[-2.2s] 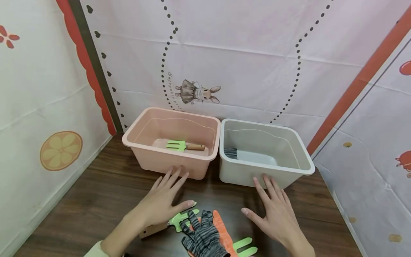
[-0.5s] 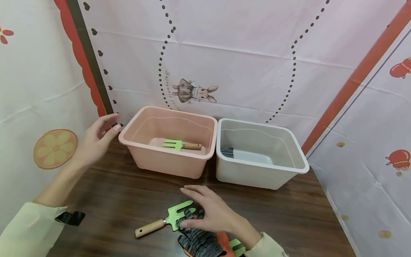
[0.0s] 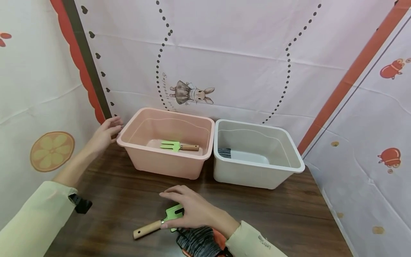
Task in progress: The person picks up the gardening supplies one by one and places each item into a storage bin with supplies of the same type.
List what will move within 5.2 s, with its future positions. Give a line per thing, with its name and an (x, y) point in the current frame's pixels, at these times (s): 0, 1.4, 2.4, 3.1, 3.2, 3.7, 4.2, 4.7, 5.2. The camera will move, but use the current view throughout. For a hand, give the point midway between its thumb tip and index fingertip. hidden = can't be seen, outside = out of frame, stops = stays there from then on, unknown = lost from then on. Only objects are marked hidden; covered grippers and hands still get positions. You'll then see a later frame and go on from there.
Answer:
green hand fork with wooden handle: (164, 223) (164, 223) (160, 222) (159, 224) (159, 223) (159, 223) (156, 221) (158, 213) (167, 204)
left hand: (116, 120) (125, 128) stops
right hand: (157, 210) (153, 226) (141, 230) (145, 234) (145, 234) (147, 232) (145, 229) (146, 221) (154, 210)

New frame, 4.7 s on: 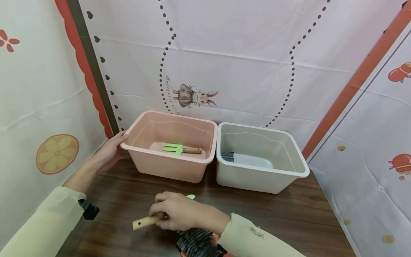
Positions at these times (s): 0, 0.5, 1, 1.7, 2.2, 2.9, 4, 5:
green hand fork with wooden handle: (162, 216) (171, 206) (179, 199) (184, 183) (187, 166) (188, 148) (174, 137) (173, 145)
right hand: (149, 223) (158, 213) (166, 204) (171, 189) (174, 172) (178, 153) (164, 141) (163, 147)

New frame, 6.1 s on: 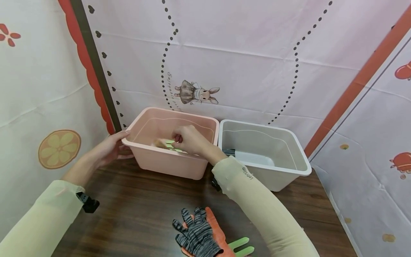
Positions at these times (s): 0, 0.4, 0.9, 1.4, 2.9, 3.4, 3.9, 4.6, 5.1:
right hand: (169, 143) (170, 141) (171, 150) (177, 170) (219, 236) (221, 253) outside (210, 252) (210, 254)

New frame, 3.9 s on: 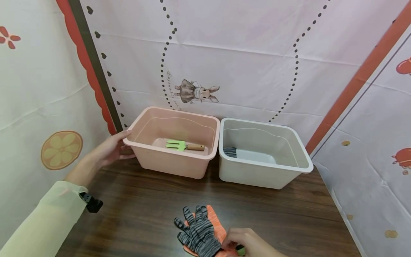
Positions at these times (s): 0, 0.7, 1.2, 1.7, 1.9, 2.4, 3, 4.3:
gray and orange work gloves: (204, 233) (203, 234) (203, 233) (201, 233) (197, 231) (194, 228) stops
right hand: (220, 256) (212, 250) (212, 251) (209, 251) (206, 249) (205, 249) outside outside

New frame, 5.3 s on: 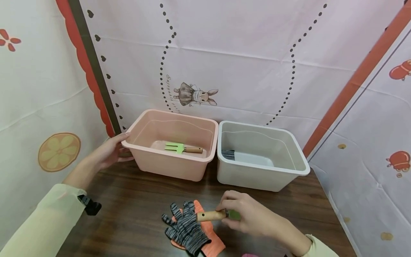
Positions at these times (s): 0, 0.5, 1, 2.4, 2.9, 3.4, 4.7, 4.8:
green hand fork with wooden handle: (229, 214) (231, 202) (232, 193) (229, 179) (223, 168) (219, 161) (199, 142) (198, 140)
right hand: (216, 220) (218, 207) (218, 196) (215, 181) (211, 170) (207, 162) (189, 145) (188, 144)

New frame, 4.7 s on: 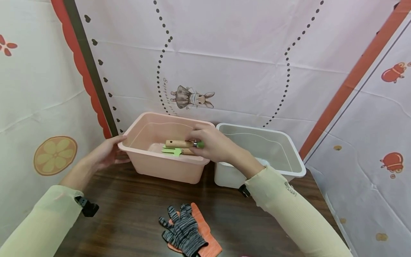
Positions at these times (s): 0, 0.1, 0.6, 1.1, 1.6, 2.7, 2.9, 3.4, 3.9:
green hand fork with wooden handle: (195, 144) (194, 142) (190, 136) (184, 141) (180, 146) (176, 148) (176, 148) (175, 149) hidden
right hand: (185, 148) (184, 146) (181, 140) (176, 144) (171, 148) (167, 150) stops

